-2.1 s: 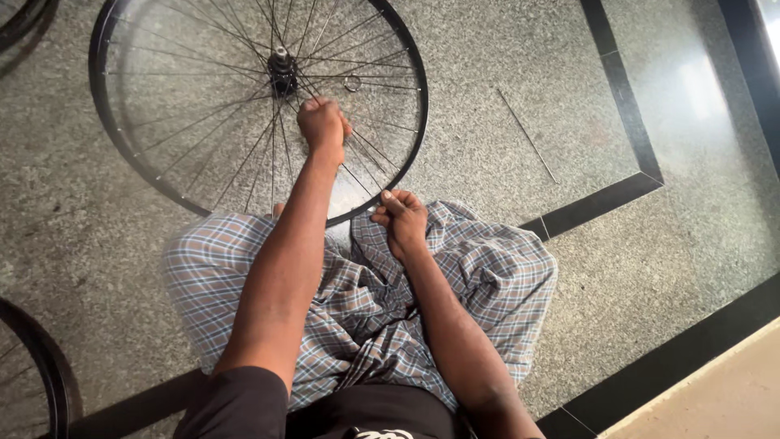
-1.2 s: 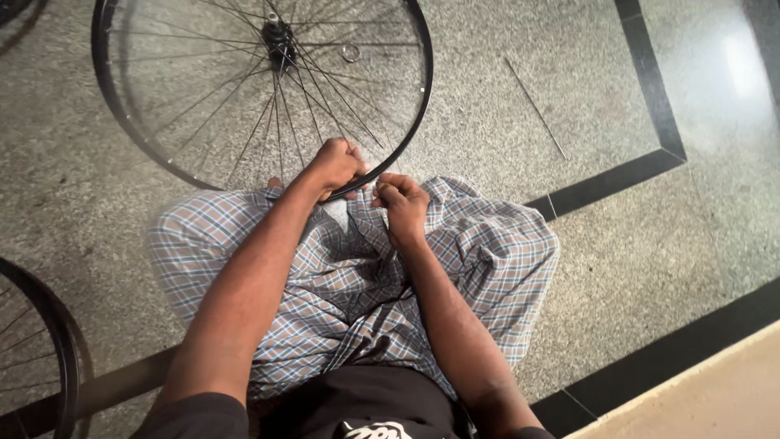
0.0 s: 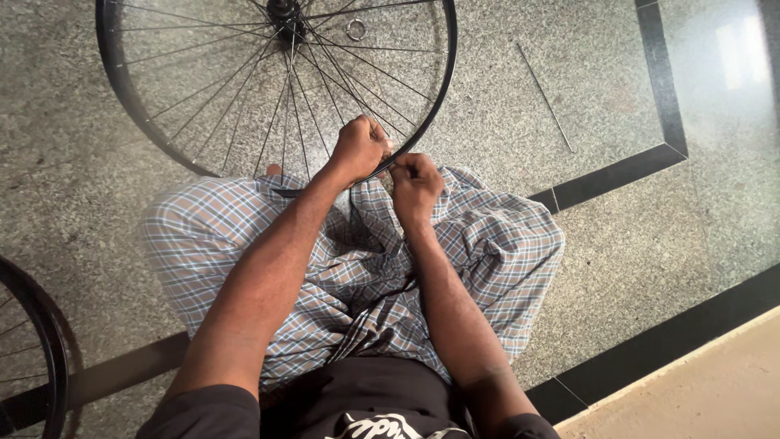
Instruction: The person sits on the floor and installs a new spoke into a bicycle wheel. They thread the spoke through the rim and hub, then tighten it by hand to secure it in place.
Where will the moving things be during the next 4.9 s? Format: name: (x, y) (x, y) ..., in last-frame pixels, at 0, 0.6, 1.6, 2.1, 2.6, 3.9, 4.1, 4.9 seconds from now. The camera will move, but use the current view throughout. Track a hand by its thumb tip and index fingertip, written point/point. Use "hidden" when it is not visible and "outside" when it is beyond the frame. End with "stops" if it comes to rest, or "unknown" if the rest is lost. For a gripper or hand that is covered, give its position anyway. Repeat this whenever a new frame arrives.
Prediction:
left hand: (392, 142)/(382, 141) (393, 144)/(382, 142) (390, 150)/(384, 152) (400, 152)/(397, 154) (404, 144)/(395, 152) (382, 155)/(380, 170) (372, 156)/(359, 173) (364, 163)/(352, 178)
right hand: (398, 166)/(400, 165) (392, 170)/(398, 168) (391, 170)/(397, 165) (398, 164)/(401, 161) (398, 168)/(404, 163) (432, 175)/(431, 170) (437, 162)/(435, 153) (444, 157)/(443, 148)

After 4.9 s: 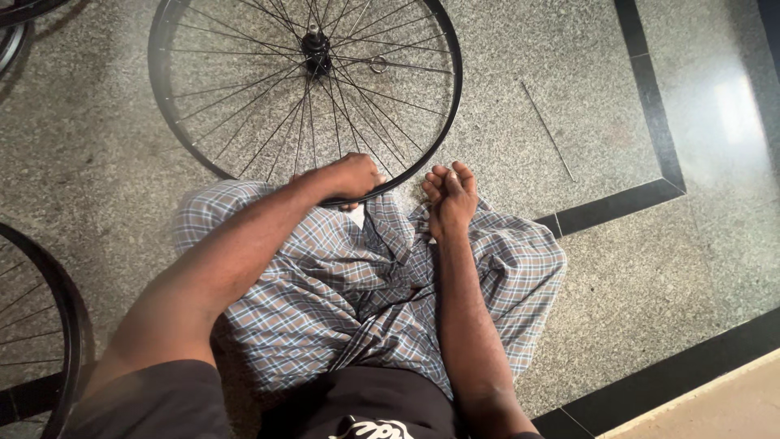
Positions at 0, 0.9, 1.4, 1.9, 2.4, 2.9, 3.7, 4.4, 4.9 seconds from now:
left hand: (379, 177)/(367, 191) (366, 155)/(359, 145) (384, 155)/(385, 153) (402, 158)/(399, 169) (407, 160)/(407, 168) (405, 162)/(405, 170) (409, 159)/(406, 169) (409, 166)/(402, 173) (406, 164)/(395, 171)
right hand: (454, 174)/(453, 166) (428, 173)/(428, 167) (420, 174)/(421, 171) (418, 176)/(417, 170) (411, 182)/(414, 180) (417, 178)/(420, 176) (412, 180)/(418, 175) stops

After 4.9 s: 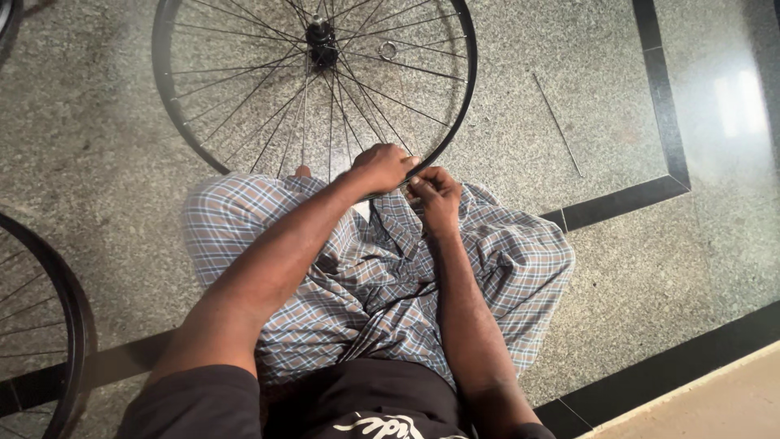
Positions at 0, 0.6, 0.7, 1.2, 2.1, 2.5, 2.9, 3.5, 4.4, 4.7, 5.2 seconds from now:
black spoked bicycle wheel: (319, 46) (323, 45) (321, 43) (324, 46) (326, 45) (318, 37) (327, 36) (329, 9) (330, 10) (341, 16) (336, 17)
left hand: (408, 162)/(397, 169) (410, 160)/(400, 167) (412, 166)/(405, 174) (406, 159)/(393, 174) (380, 164)/(364, 163) (371, 62)/(348, 66) (353, 75)/(349, 76) (362, 73)/(356, 64) (384, 88)/(383, 96) (397, 140)/(386, 133) (403, 140)/(398, 135)
right hand: (415, 177)/(416, 177) (414, 178)/(415, 177) (415, 178)/(415, 177) (413, 179)/(413, 178) (454, 163)/(450, 162) (412, 173)/(413, 180) (412, 177)/(413, 186) (433, 146)/(445, 134) (425, 150)/(418, 150) (419, 156)/(413, 154) (485, 129)/(498, 116)

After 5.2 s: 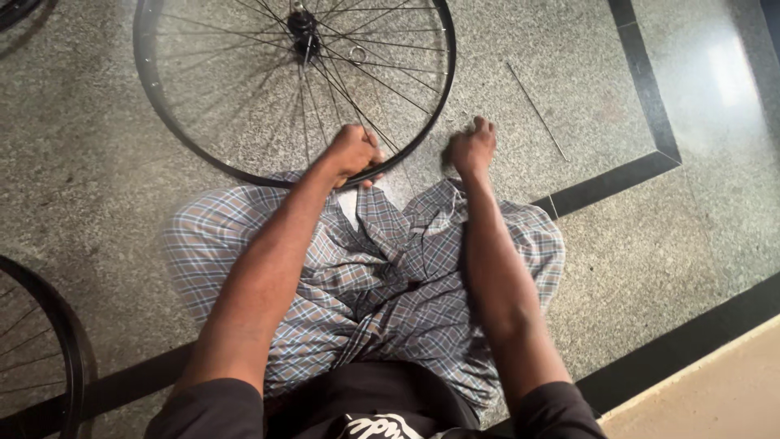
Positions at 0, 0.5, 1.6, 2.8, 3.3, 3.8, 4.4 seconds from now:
black spoked bicycle wheel: (300, 39) (288, 32) (284, 32) (287, 35) (288, 33) (285, 32) (279, 27)
left hand: (380, 153)/(375, 149) (391, 144)/(381, 137) (388, 140)/(378, 136) (389, 145)/(379, 143) (393, 144)/(389, 145) (394, 148)/(392, 154) (390, 141)/(381, 155)
right hand: (463, 134)/(475, 120) (431, 147)/(434, 147) (417, 164)/(415, 157) (393, 167)/(400, 164) (395, 163)/(398, 159) stops

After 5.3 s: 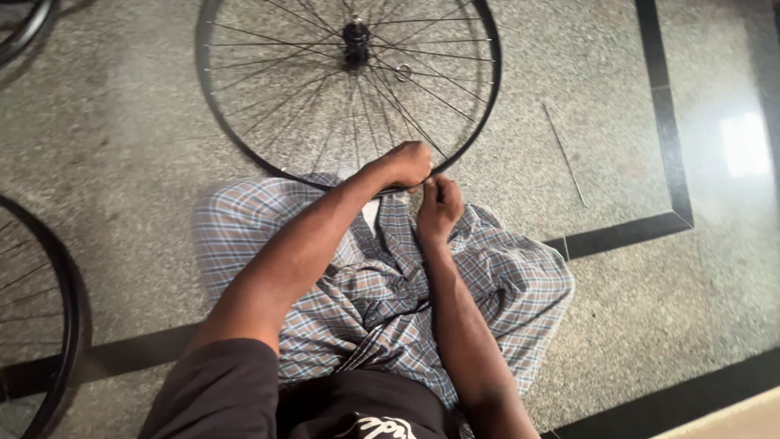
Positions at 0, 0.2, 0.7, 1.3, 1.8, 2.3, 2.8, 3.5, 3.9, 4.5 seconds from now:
black spoked bicycle wheel: (353, 45) (350, 48) (349, 51) (357, 54) (356, 60) (343, 56) stops
left hand: (425, 176)/(418, 178) (432, 164)/(422, 173) (423, 177)/(416, 183) (425, 172)/(421, 180) (397, 171)/(395, 150) (409, 167)/(410, 163) (425, 167)/(418, 177) (427, 162)/(422, 171) stops
right hand: (430, 181)/(434, 181) (426, 184)/(429, 185) (420, 188)/(424, 183) (458, 192)/(457, 182) (454, 190)/(457, 188) (433, 188)/(430, 182) (431, 184)/(436, 180) (443, 183)/(447, 177) (438, 179)/(439, 174) (430, 179)/(433, 176)

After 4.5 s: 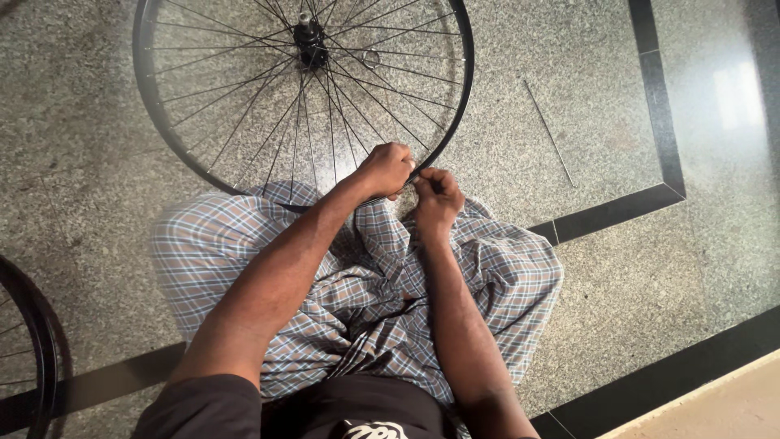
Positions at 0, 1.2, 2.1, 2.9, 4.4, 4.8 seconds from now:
black spoked bicycle wheel: (308, 48) (316, 51) (315, 47) (317, 46) (324, 49) (328, 47)
left hand: (413, 161)/(409, 170) (413, 168)/(403, 177) (410, 169)/(408, 171) (411, 168)/(401, 174) (416, 177)/(405, 178) (408, 175)/(401, 177)
right hand: (419, 179)/(422, 176) (409, 188)/(414, 185) (415, 183)/(418, 183) (416, 187)/(419, 183) (414, 194)/(415, 193) (423, 191)/(422, 188)

